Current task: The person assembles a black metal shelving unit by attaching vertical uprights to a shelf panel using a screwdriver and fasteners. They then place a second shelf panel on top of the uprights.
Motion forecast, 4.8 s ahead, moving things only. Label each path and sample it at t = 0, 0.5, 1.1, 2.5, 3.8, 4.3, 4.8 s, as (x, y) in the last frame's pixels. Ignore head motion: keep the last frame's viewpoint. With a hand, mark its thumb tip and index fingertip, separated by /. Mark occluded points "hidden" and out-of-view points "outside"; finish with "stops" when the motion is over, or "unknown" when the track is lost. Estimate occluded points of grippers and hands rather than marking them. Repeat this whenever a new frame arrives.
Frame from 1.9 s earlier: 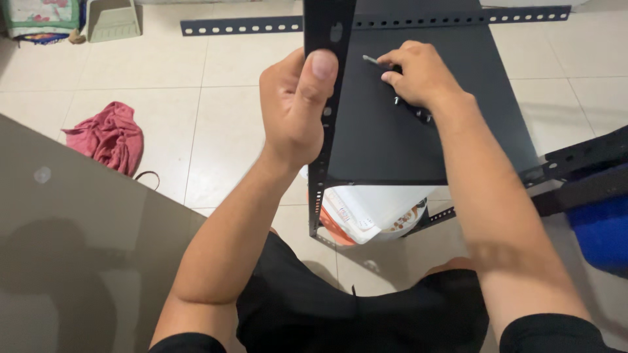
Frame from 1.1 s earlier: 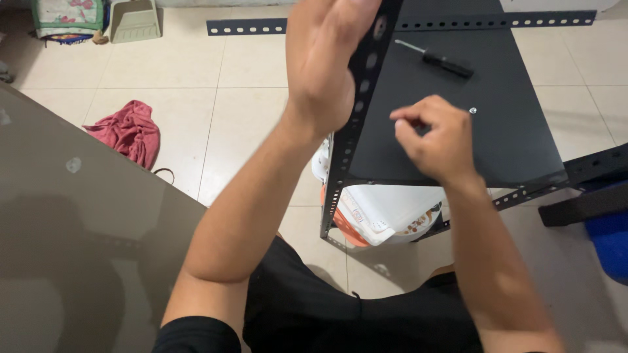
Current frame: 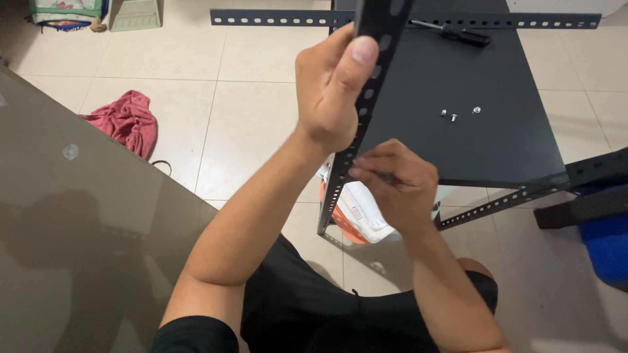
black slotted metal upright: (378, 54) (381, 56) (371, 49) (358, 44) (338, 37) (345, 36) (352, 40)
small silver bolt: (352, 165) hidden hidden hidden (340, 149) stops
left hand: (364, 39)/(384, 60) (370, 40)/(379, 73) (352, 115)/(352, 59) (341, 152)/(328, 116) stops
right hand: (354, 168)/(362, 163) (351, 152)/(362, 146) (347, 148)/(352, 149) (360, 127)/(349, 124) (354, 131)/(345, 133) (353, 128)/(342, 130) (350, 126)/(339, 132)

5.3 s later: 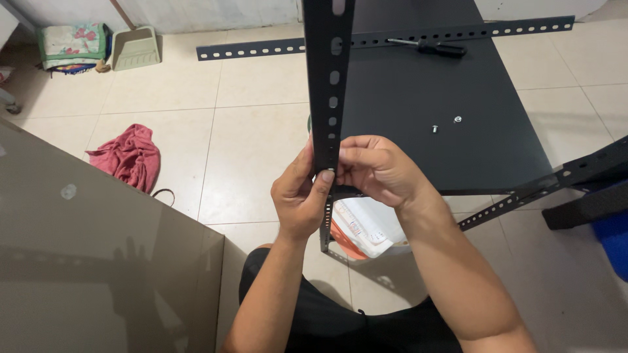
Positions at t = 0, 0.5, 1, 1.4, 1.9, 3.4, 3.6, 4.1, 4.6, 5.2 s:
right hand: (344, 147)/(332, 152) (342, 142)/(336, 136) (334, 135)/(334, 127) (333, 135)/(327, 140) (333, 142)/(325, 141) (343, 153)/(331, 150) (338, 154)/(330, 153) (335, 150)/(328, 153) (343, 151)/(332, 152) (338, 150)/(327, 152)

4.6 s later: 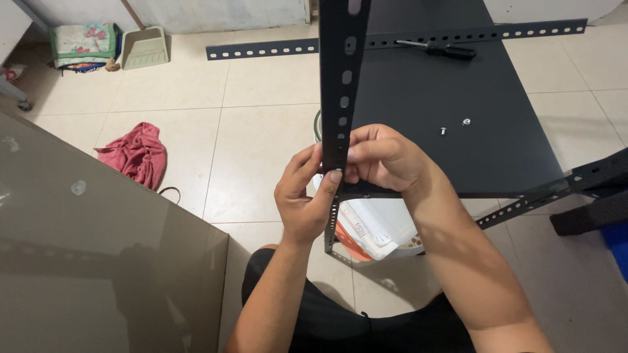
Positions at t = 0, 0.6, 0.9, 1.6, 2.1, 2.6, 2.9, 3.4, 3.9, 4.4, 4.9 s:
black slotted metal upright: (341, 69) (335, 68) (332, 66) (302, 64) (291, 64) (286, 63) (283, 66) (305, 70) (317, 68) (310, 65) (305, 64)
small silver bolt: (339, 170) (336, 169) (335, 169) (329, 170) (327, 170) (326, 170) (324, 170) (332, 170) stops
right hand: (350, 153)/(339, 154) (346, 151)/(334, 153) (340, 152)/(331, 152) (337, 153)/(325, 155) (333, 154)/(325, 152) (329, 147)/(321, 148) (331, 154)/(324, 154) (329, 153)/(325, 161) (329, 152)/(326, 162) (338, 155)/(328, 157) (336, 152)/(331, 163)

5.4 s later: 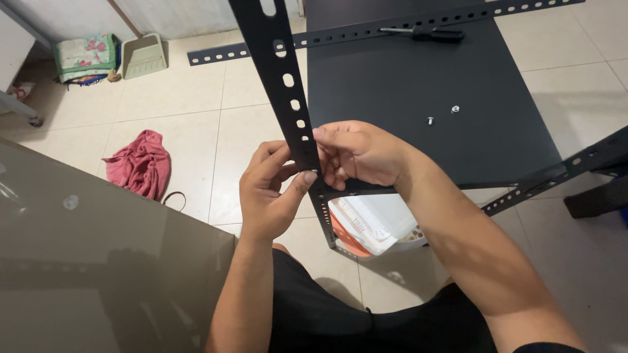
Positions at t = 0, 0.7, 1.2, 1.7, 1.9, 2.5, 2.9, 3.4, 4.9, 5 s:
black-handled screwdriver: (422, 33) (422, 33) (422, 33) (422, 33) (422, 33) (412, 39) (337, 223) (294, 232) (275, 229) (288, 231)
black slotted metal upright: (278, 69) (279, 73) (282, 76) (291, 76) (293, 32) (264, 41) (214, 73) (198, 70) (231, 46) (235, 42)
small silver bolt: (314, 172) (314, 172) (315, 172) (319, 177) hidden hidden hidden (298, 175) (293, 164) (295, 167)
left hand: (313, 172)/(306, 142) (314, 172)/(306, 141) (315, 173)/(306, 142) (316, 177)/(307, 146) (320, 180)/(311, 147) (292, 186)/(303, 172) (271, 171)/(287, 156) (271, 167)/(291, 154) (269, 159)/(293, 143) (262, 153)/(290, 137)
right hand: (318, 131)/(323, 154) (330, 141)/(317, 133) (316, 155)/(306, 143) (313, 164)/(301, 153) (316, 171)/(308, 163) (430, 59)/(429, 43) (358, 241)/(365, 211) (316, 250)/(321, 222) (316, 217)/(293, 209) (326, 228)/(302, 221)

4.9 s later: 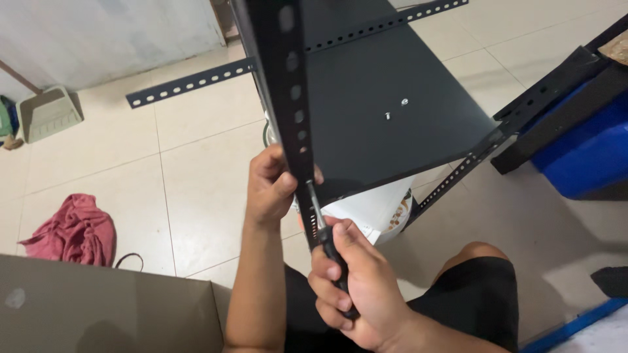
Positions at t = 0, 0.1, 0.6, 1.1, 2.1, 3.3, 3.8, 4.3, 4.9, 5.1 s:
black-handled screwdriver: (331, 247) (337, 246) (449, 239) (460, 229) (460, 243) outside outside outside outside (616, 22)
black slotted metal upright: (285, 78) (274, 76) (230, 149) stops
black slotted metal upright: (312, 49) (312, 49) (308, 65) (173, 19) (198, 3) outside (541, 12) (530, 25) (517, 31) (512, 35)
left hand: (287, 182)/(301, 162) (276, 179)/(294, 157) (241, 102)/(227, 95) (203, 46)/(194, 43) (388, 266)/(344, 199) outside unknown
right hand: (346, 227)/(319, 225) (354, 235)/(327, 235) (448, 248)/(430, 224) (453, 235)/(437, 214) (429, 245)/(426, 220) outside outside outside outside outside

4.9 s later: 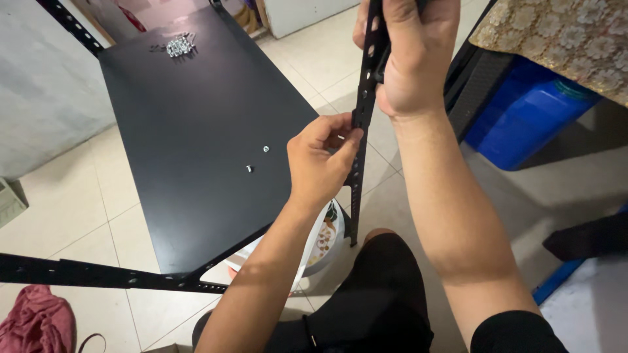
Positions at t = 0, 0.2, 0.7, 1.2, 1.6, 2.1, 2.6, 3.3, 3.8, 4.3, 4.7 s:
black-handled screwdriver: (392, 44) (388, 58) (398, 24) (382, 68) (379, 74) (375, 86) (405, 67) (396, 139) stops
black slotted metal upright: (373, 49) (372, 54) (354, 62) (368, 68) (365, 71) (364, 71) (367, 59) (375, 65) (373, 52) (376, 47) (377, 46)
small silver bolt: (249, 169) (249, 169) (249, 169) (285, 160) (318, 152) (366, 140) hidden hidden hidden hidden hidden
small silver nut: (266, 149) (266, 149) (266, 149) (266, 149) (266, 149) (266, 149) (266, 149) hidden hidden hidden (348, 141)
left hand: (358, 132)/(354, 119) (356, 136)/(352, 118) (355, 143)/(353, 125) (246, 160)/(242, 146) (324, 163)/(320, 156) (362, 142)/(353, 140) (362, 143)/(354, 133) (277, 146)/(276, 124) (348, 127)/(353, 132) stops
right hand: outside/(383, 13) outside/(382, 19) (371, 13)/(360, 27) (384, 13)/(378, 29) (380, 16)/(374, 30) (380, 20)/(368, 36) (372, 75)/(380, 56) (362, 139)/(386, 139) stops

